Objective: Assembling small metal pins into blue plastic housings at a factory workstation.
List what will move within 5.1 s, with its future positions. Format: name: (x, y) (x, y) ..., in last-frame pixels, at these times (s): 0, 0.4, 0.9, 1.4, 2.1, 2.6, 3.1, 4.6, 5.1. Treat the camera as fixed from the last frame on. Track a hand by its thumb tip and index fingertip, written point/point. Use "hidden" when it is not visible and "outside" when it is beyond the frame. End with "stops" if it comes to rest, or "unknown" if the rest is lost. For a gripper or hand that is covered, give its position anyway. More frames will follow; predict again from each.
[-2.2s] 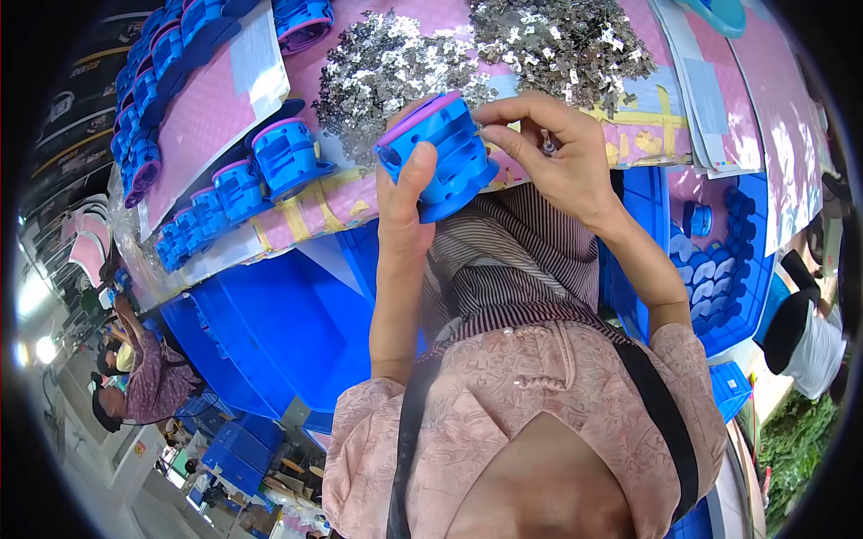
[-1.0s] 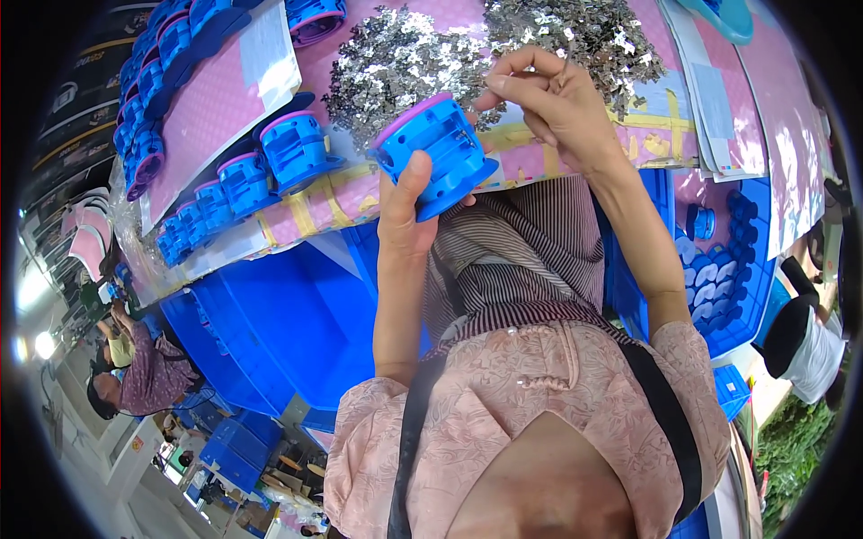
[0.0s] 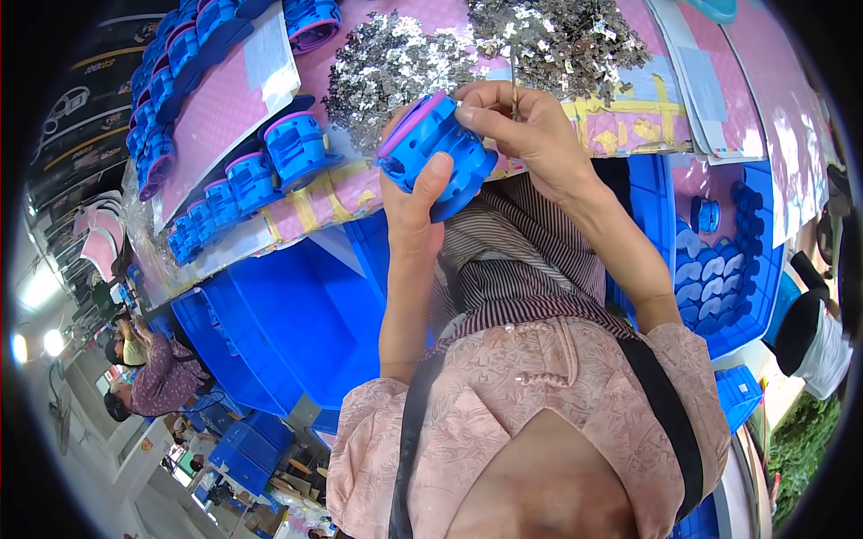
blue plastic housing with pink rim: (436, 156) (437, 156) (195, 150) (198, 125) (172, 122) stops
blue plastic housing with pink rim: hidden hidden outside outside outside outside (388, 108) (405, 124) (529, 81)
thin metal hand tool: (514, 89) (498, 104) (481, 121) (466, 136) (393, 33) outside (476, 104) hidden (645, 105)
small blue cover with yellow sticker: hidden hidden hidden hidden hidden hidden hidden (389, 111) (408, 120)
left hand: (437, 153)/(426, 114) (479, 155)/(408, 114) (173, 164)/(190, 145) (176, 148)/(154, 126) (188, 97)/(156, 134) (291, 62)/(279, 52) (351, 87)/(391, 75) (343, 114)/(379, 95) (334, 134)/(421, 112)
right hand: (464, 118)/(463, 113) (469, 118)/(471, 105) (456, 111)/(447, 113) (438, 140)/(437, 141) (424, 111)/(434, 111) (373, 2)/outside (441, 115)/(453, 105) (466, 139)/(460, 53) (503, 177)/(524, 31)

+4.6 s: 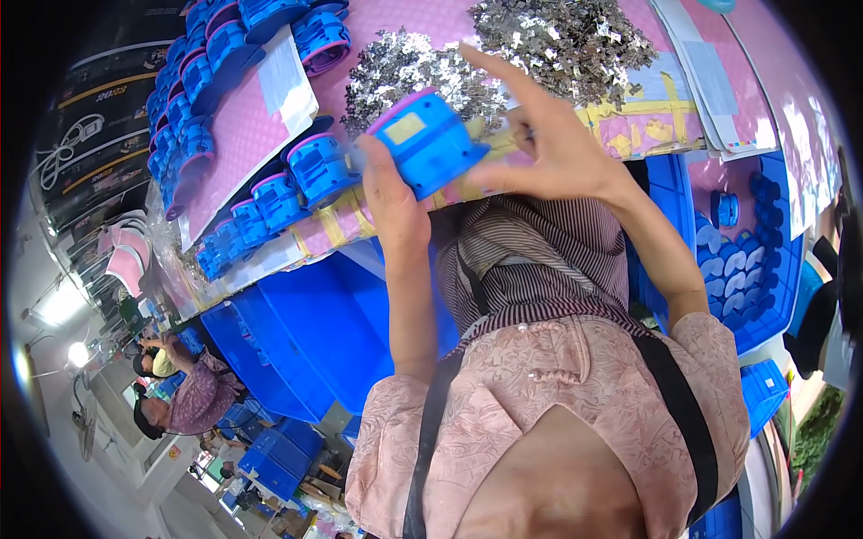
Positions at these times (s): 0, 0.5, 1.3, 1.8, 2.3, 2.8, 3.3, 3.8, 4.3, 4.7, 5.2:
blue plastic housing with pink rim: (425, 144) (538, 100) (450, 174) (465, 166) (473, 153) (500, 144) (497, 139) (468, 180) (458, 171) (461, 167) (464, 165)
thin metal hand tool: hidden (650, 118) hidden hidden hidden hidden hidden hidden hidden (537, 121) (540, 117)
small blue cover with yellow sticker: (409, 131) (427, 138) (452, 149) (457, 143) (475, 130) (568, 25) hidden hidden hidden hidden hidden
left hand: (365, 138)/(397, 115) (356, 155)/(439, 130) (412, 159)/(459, 146) (413, 128)/(476, 125) (429, 121)/(478, 128) (435, 110)/(506, 109) (430, 106)/(504, 102) (395, 167)/(474, 141) (386, 165)/(466, 135) (420, 156)/(461, 132) (437, 158)/(459, 136)
right hand: (483, 158)/(471, 72) (519, 197)/(530, 49) (511, 134)/(456, 110) (510, 155)/(474, 105) (547, 115)/(512, 96) (567, 41)/(573, 42) (543, 146)/(523, 49) (503, 190)/(491, 115) (550, 133)/(530, 117) (539, 117)/(541, 100) (547, 115)/(551, 106)

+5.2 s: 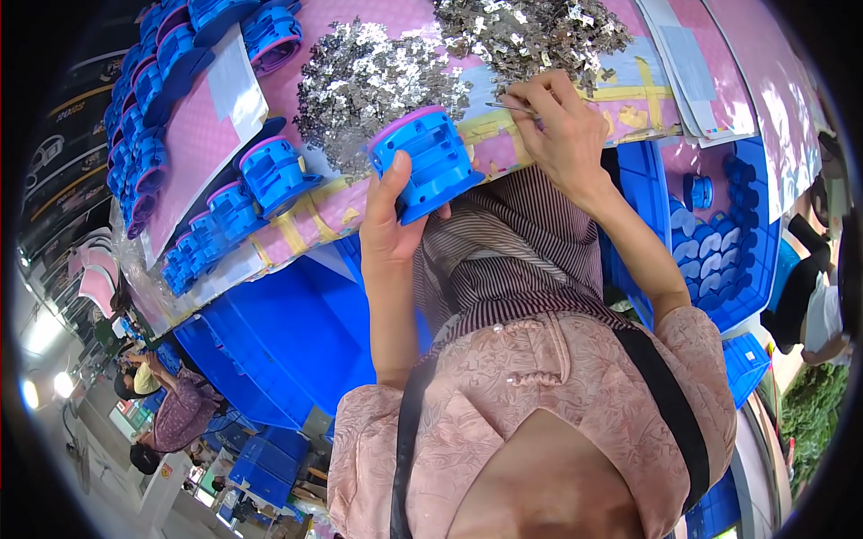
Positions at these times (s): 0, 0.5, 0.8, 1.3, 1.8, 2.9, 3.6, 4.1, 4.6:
blue plastic housing with pink rim: (425, 163) (429, 159) (428, 162) (426, 169) (393, 156) (395, 149) (392, 155) (388, 145) (393, 129)
thin metal hand tool: (507, 106) (534, 145) (538, 146) (509, 141) (455, 80) (467, 75) (450, 124) (436, 167) (451, 85)
left hand: (396, 156)/(420, 130) (419, 152)/(423, 118) (430, 161)/(415, 114) (450, 186)/(413, 112) (364, 148)/(392, 114) (378, 143)/(374, 115) (430, 157)/(342, 117) (376, 172)/(350, 109) (396, 219)/(288, 113)
right hand: (515, 104)/(518, 94) (485, 136)/(476, 120) (488, 142)/(476, 126) (458, 155)/(468, 130) (447, 81)/(446, 69) (411, 105)/(411, 95) (418, 121)/(415, 103) (407, 144)/(388, 117) (399, 121)/(401, 97)

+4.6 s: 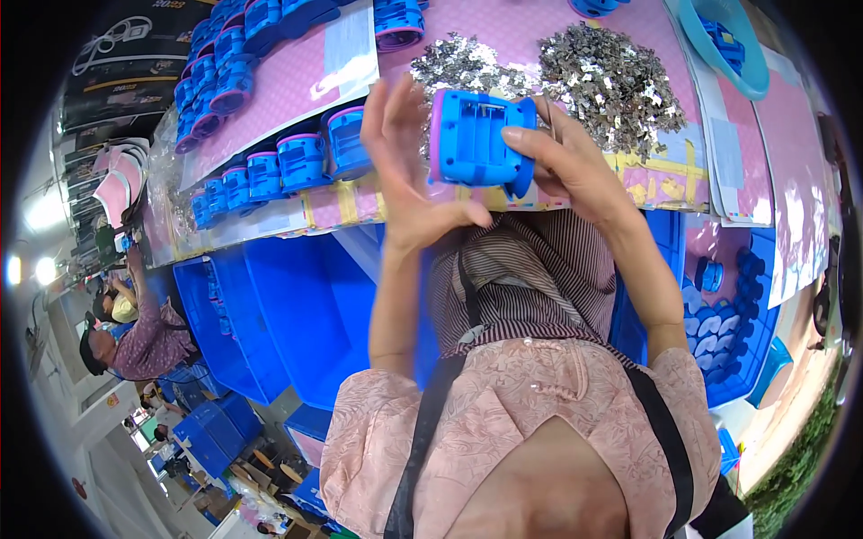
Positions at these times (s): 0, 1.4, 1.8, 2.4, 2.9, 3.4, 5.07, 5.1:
blue plastic housing with pink rim: (481, 140) (270, 59) stops
blue plastic housing with pink rim: (593, 5) outside (483, 133) (512, 173) (509, 163) (495, 159) (524, 192) (528, 193)
thin metal hand tool: (550, 119) hidden hidden hidden hidden hidden (599, 196) (602, 198)
small blue cover with yellow sticker: hidden outside (485, 106) (521, 147) hidden hidden hidden hidden
left hand: (490, 203)/(421, 87) (465, 105)/(424, 64) (445, 125)/(495, 86) (456, 128)/(540, 138) (470, 128)/(508, 127) (467, 118)/(501, 127) (441, 139)/(522, 143) (446, 139)/(525, 147)
right hand: (507, 131)/(502, 115) outside (580, 114)/(551, 71) (570, 163)/(557, 123) (704, 38)/(695, 46) (531, 186)/(558, 197) (541, 248)/(554, 130) (545, 250)/(555, 132)

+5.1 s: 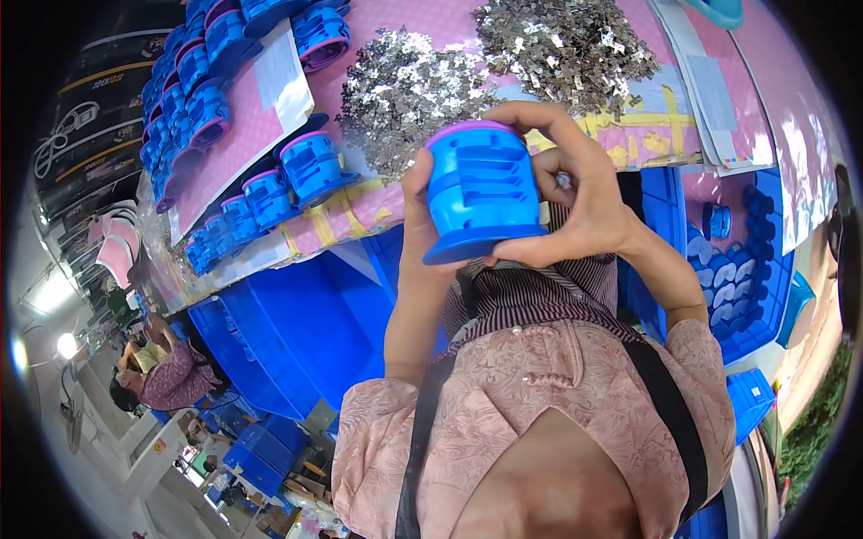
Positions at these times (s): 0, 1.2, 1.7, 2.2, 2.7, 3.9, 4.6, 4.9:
blue plastic housing with pink rim: (483, 189) (434, 223) (467, 201) (458, 178) (456, 176) (416, 174) (429, 169) (436, 174)
thin metal hand tool: (562, 181) hidden hidden (552, 160) (556, 171) hidden (520, 118) (507, 112)
left hand: (385, 151)/(473, 135) (375, 175)/(453, 173) (405, 181)/(485, 154) (454, 166)/(459, 142) (477, 185)/(451, 135) (401, 166)/(420, 139) (430, 165)/(421, 131) (437, 172)/(419, 137)
right hand: (507, 252)/(495, 116) (792, 151)/(745, 78) (505, 171)/(514, 117) (505, 158)/(504, 149) (507, 163)/(501, 149) (453, 100)/(456, 93) (458, 126)/(453, 119) (456, 141)/(457, 136)

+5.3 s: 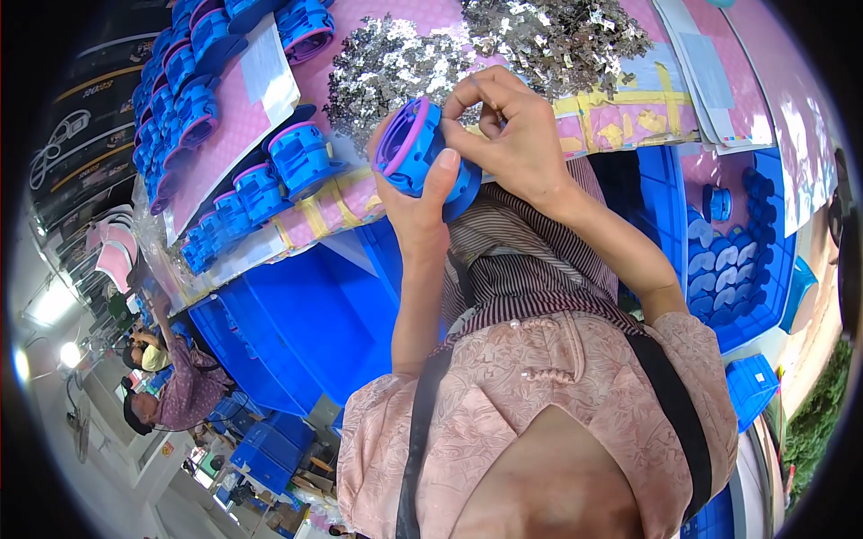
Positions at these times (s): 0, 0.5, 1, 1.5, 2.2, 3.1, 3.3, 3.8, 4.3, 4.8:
blue plastic housing with pink rim: (425, 156) (405, 142) (397, 121) (224, 64) (226, 76) stops
blue plastic housing with pink rim: hidden hidden outside outside outside (412, 121) (400, 121) (402, 123) (449, 162) (457, 142)
thin metal hand tool: (485, 98) hidden hidden hidden hidden (495, 134) (505, 124) (533, 96) (500, 193) hidden
left hand: (451, 155)/(400, 117) (376, 163)/(385, 98) (416, 155)/(370, 74) (254, 61)/(210, 71) (316, 62)/(312, 54) (368, 95)/(399, 91) (362, 98)/(375, 96) (346, 117)/(365, 98) (382, 126)/(453, 111) (338, 141)/(454, 107)
right hand: (450, 126)/(454, 108) (452, 130)/(458, 79) (436, 102)/(430, 85) outside outside (463, 132)/(478, 137) (469, 113)/(464, 107) (474, 109)/(463, 102) (470, 217)/(428, 92) (480, 196)/(431, 72)

